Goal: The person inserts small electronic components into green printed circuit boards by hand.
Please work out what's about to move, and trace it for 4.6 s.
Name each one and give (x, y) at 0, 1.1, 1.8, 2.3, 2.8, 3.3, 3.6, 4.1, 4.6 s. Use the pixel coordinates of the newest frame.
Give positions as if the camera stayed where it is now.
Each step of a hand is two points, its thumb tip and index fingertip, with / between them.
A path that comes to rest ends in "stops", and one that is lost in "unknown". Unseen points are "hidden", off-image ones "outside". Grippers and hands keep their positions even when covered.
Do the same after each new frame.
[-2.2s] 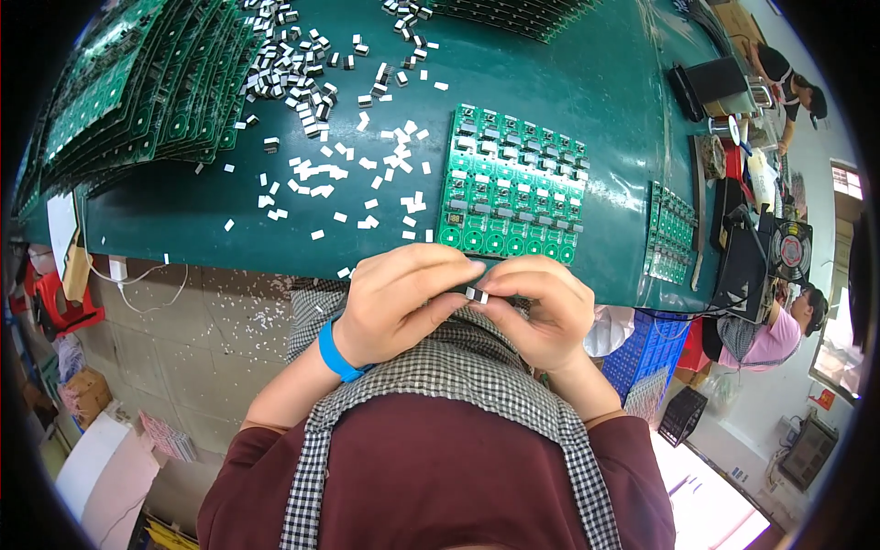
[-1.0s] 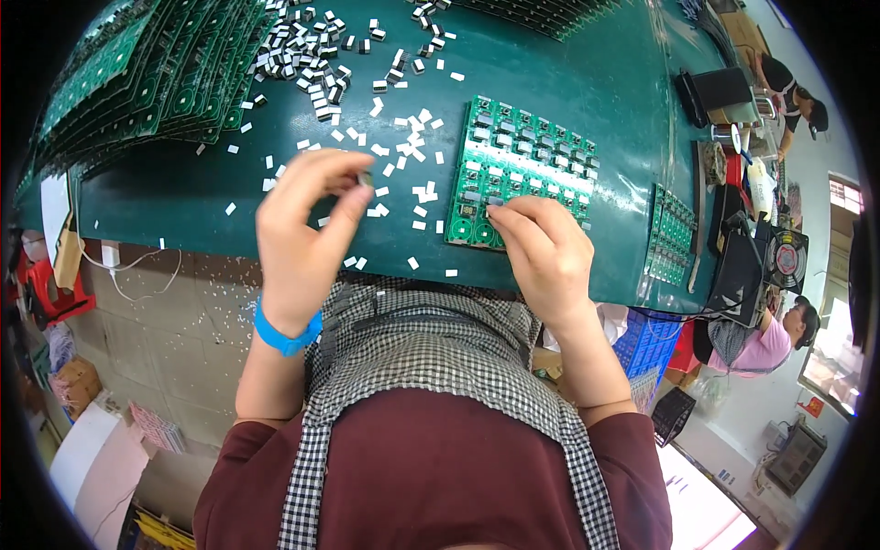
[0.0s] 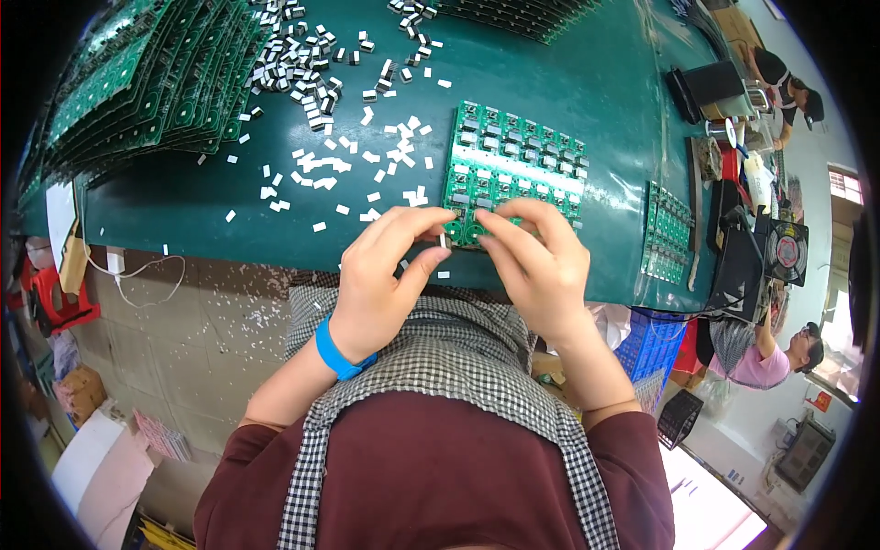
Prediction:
small black and white display component: (444, 239) (472, 281) (482, 302) (519, 247) (500, 220) stops
small black and white display component: hidden hidden hidden hidden (310, 133) (468, 275) (475, 276) (487, 274) (489, 313)
left hand: (441, 254)/(450, 219) (457, 285)/(452, 274) (469, 299)/(475, 280) (443, 253)/(442, 246) (306, 140)/(313, 117) (453, 273)/(460, 216) (460, 279)/(470, 248) (463, 282)/(468, 267) (464, 307)/(471, 301)
right hand: (490, 246)/(488, 217) (480, 287)/(471, 266) (476, 309)/(482, 289) (515, 253)/(522, 242) (512, 233)/(509, 218) (477, 279)/(480, 257) (474, 288)/(482, 274) (485, 285)/(503, 259) (475, 321)/(492, 297)

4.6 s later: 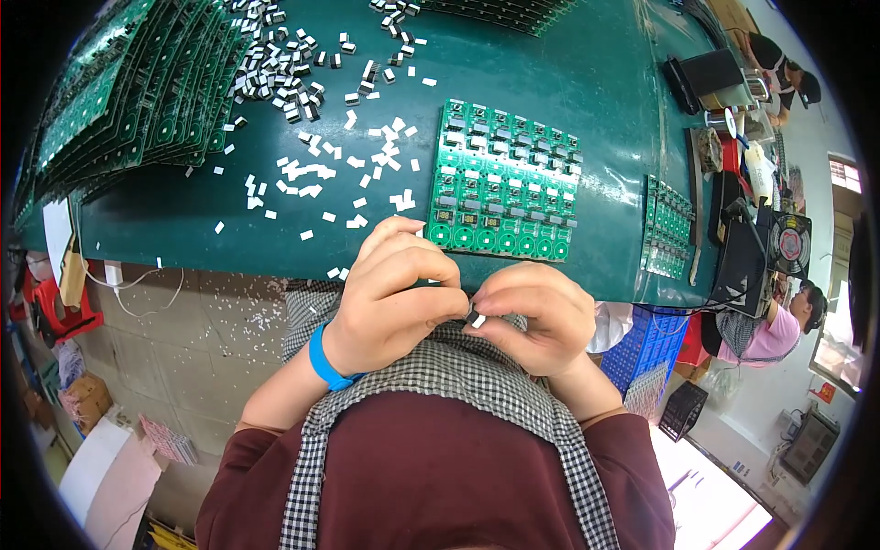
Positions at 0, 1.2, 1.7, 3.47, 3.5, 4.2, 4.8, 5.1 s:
small black and white display component: (476, 319) (513, 264) (512, 223) stops
small black and white display component: hidden hidden hidden (475, 286) (481, 283) (478, 320) (488, 309) (488, 301)
left hand: (454, 311)/(459, 306) (433, 287)/(445, 274) (314, 127)/(310, 107) (458, 281)/(463, 241) (457, 281)/(461, 243) (464, 314)/(466, 302) (469, 303)/(483, 284) (466, 302)/(478, 285)
right hand: (466, 326)/(480, 302) (509, 267)/(516, 252) (522, 236)/(523, 222) (478, 289)/(479, 268) (480, 286)/(484, 266) (470, 319)/(481, 302) (485, 311)/(493, 297) (483, 303)/(494, 290)

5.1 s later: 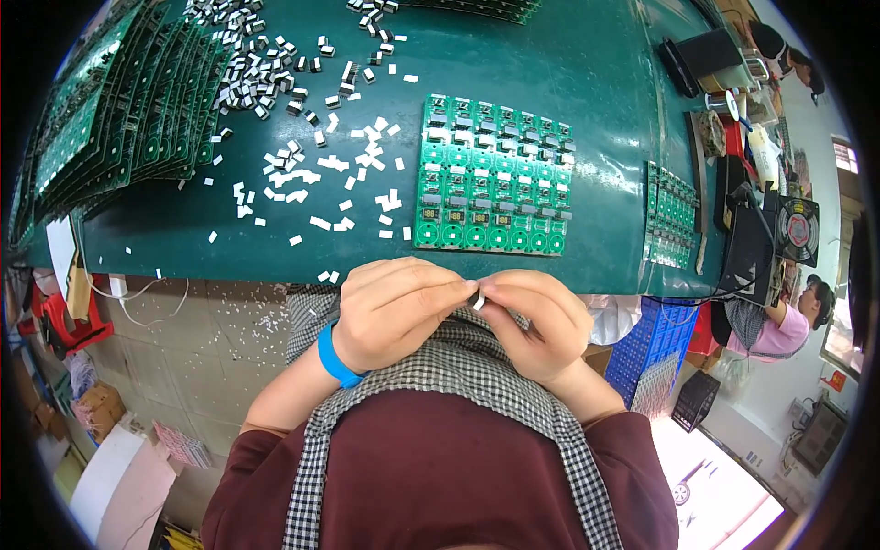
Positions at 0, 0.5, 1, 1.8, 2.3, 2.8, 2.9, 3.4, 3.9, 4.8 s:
small black and white display component: (477, 300) (495, 291) (521, 222) stops
small black and white display component: hidden hidden hidden (447, 271) (472, 291) (473, 310) (470, 309) (480, 330) (477, 307) (541, 224)
left hand: (457, 301)/(468, 284) (450, 306)/(452, 299) (313, 146)/(320, 130) (433, 274)/(442, 247) (448, 299)/(455, 289) (450, 312)/(458, 305) (452, 313)/(455, 304) (461, 324)/(465, 314) (454, 305)/(466, 291) (310, 122)/(310, 101)
right hand: (476, 302)/(484, 288) (500, 291)/(509, 278) (533, 232)/(535, 220) (498, 271)/(506, 240) (483, 288)/(473, 283) (484, 303)/(491, 329) (475, 310)/(479, 297) (470, 332)/(476, 310) (473, 312)/(483, 296) (557, 233)/(557, 220)

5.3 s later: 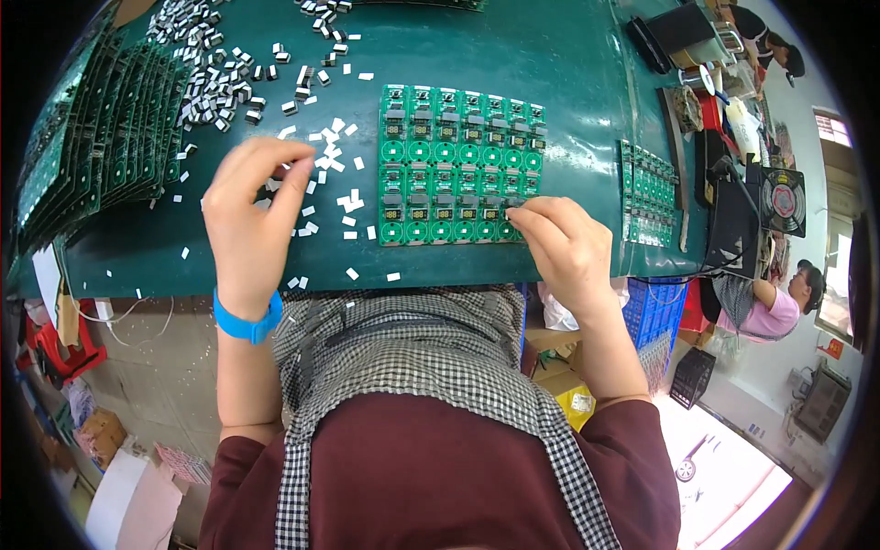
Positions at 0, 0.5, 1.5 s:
small black and white display component: hidden (420, 264) (438, 291)
left hand: (296, 165)/(301, 149) (405, 267)/(411, 240) (423, 289)/(416, 281)
right hand: (528, 228)/(519, 213) (425, 278)/(434, 250) (433, 307)/(439, 275)

